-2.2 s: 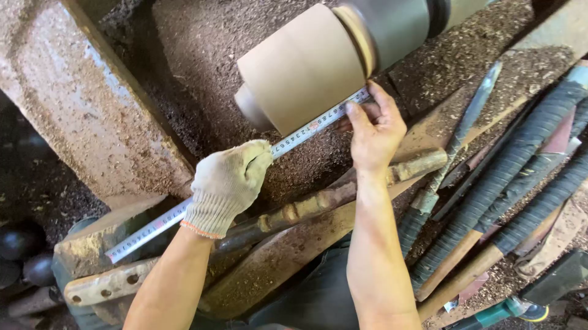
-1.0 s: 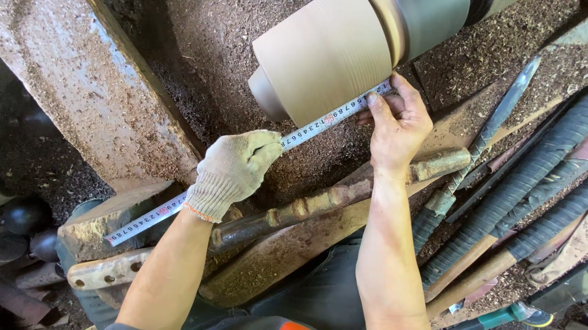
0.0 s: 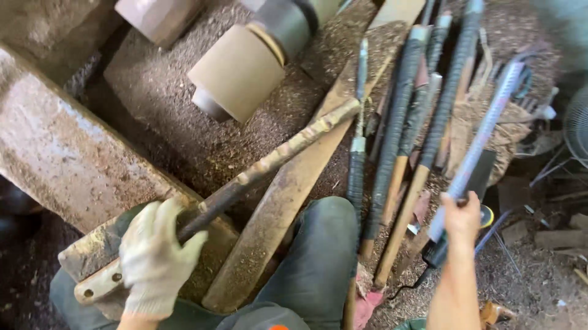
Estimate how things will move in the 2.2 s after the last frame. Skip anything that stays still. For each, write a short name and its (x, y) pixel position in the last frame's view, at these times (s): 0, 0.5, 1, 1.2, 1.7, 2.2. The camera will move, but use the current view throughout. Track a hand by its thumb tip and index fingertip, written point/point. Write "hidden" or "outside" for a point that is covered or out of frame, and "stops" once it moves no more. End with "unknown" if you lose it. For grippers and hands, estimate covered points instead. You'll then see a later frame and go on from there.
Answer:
flat numbered measuring ruler: (478, 148) (455, 143) stops
long turning chisel with black-wrapped handle and metal collar: (356, 165) (339, 146) (424, 108) (537, 79) (432, 175) (333, 265)
tool rest bar with holes and notches: (230, 192) (219, 191) (188, 191) (187, 195) (198, 181) (202, 183)
left hand: (201, 232)/(177, 209) (172, 233)/(162, 214) (163, 222)/(140, 206) (164, 219)/(142, 207) (225, 196)/(202, 173) (227, 162)/(220, 157)
right hand: (449, 195)/(474, 191) (331, 184)/(354, 164) (405, 148)/(400, 153) (486, 101)/(480, 100) (459, 279)/(445, 244) (347, 301)/(332, 246)

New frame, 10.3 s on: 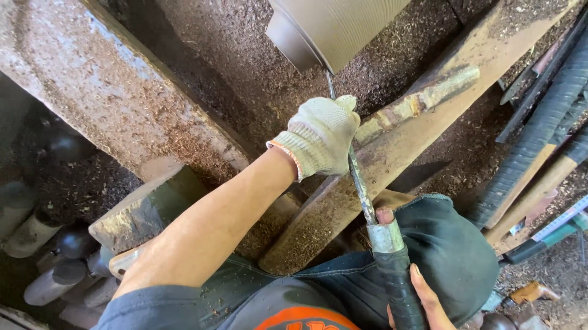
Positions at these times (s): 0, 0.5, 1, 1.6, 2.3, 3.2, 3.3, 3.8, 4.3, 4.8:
long turning chisel with black-wrapped handle and metal collar: hidden hidden hidden (388, 244) (401, 231) (404, 228) (404, 231) (408, 248) (401, 245) (406, 237)
tool rest bar with holes and notches: (308, 158) (303, 162) (305, 160) (302, 161) (292, 164) (290, 165) (285, 161) (298, 161) (303, 159) (297, 161)
left hand: (337, 157)/(335, 140) (336, 154)/(334, 138) (333, 155)/(331, 138) (335, 155)/(333, 135) (338, 155)/(332, 136) (333, 144)/(337, 102) (335, 136)/(338, 104) (337, 147)/(335, 131) stops

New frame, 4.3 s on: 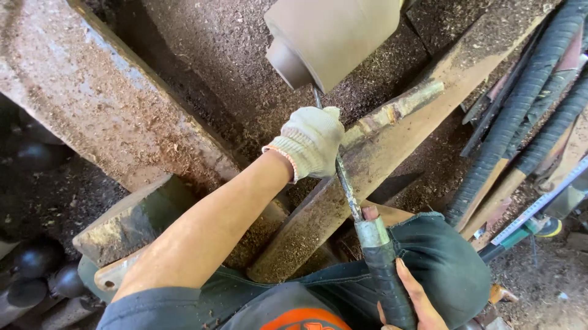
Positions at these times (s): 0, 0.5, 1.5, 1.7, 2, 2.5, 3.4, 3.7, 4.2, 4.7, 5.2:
long turning chisel with black-wrapped handle and metal collar: (379, 254) (384, 247) (397, 231) (399, 230) (398, 235) (387, 247) (387, 242) (396, 237) (404, 231) (400, 238) (390, 245)
tool rest bar with holes and notches: (289, 171) (283, 173) (280, 177) (278, 177) (276, 178) (277, 180) (277, 176) (279, 176) (273, 181) (288, 176) (283, 180)
left hand: (323, 163)/(318, 142) (325, 161)/(319, 144) (327, 164)/(317, 146) (328, 165)/(318, 148) (325, 164)/(317, 147) (329, 164)/(323, 148) (327, 160)/(321, 142) (330, 162)/(321, 141) (331, 164)/(323, 147) (334, 156)/(331, 142) (334, 158)/(330, 142)
right hand: (378, 327)/(397, 267) (388, 322)/(404, 260) (418, 303)/(420, 240) (422, 302)/(419, 236) (417, 309)/(420, 245) (391, 323)/(408, 257) (396, 316)/(409, 251) (411, 310)/(419, 244) (426, 305)/(428, 237) (414, 317)/(421, 245) (395, 322)/(411, 258)

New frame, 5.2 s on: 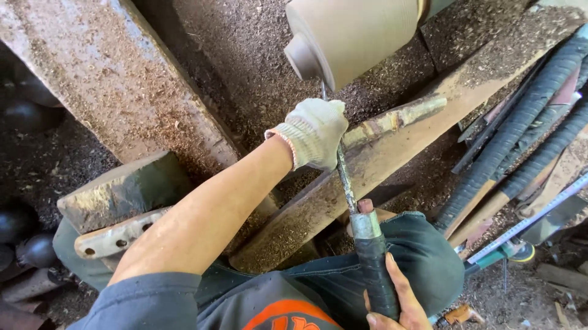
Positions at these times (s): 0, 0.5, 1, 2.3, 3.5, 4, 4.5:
long turning chisel with black-wrapped handle and metal collar: (370, 246) (376, 239) (383, 232) (374, 241) (379, 233) (389, 225) (416, 250)
left hand: (325, 153)/(323, 137) (326, 154)/(320, 134) (327, 155)/(322, 137) (327, 152)/(326, 133) (324, 152)/(320, 134) (326, 157)/(319, 134) (315, 101)/(308, 71)
right hand: (368, 321)/(389, 260) (382, 313)/(396, 253) (397, 305)/(404, 244) (373, 316)/(392, 253) (390, 308)/(397, 244) (409, 297)/(407, 235) (449, 307)/(435, 254)

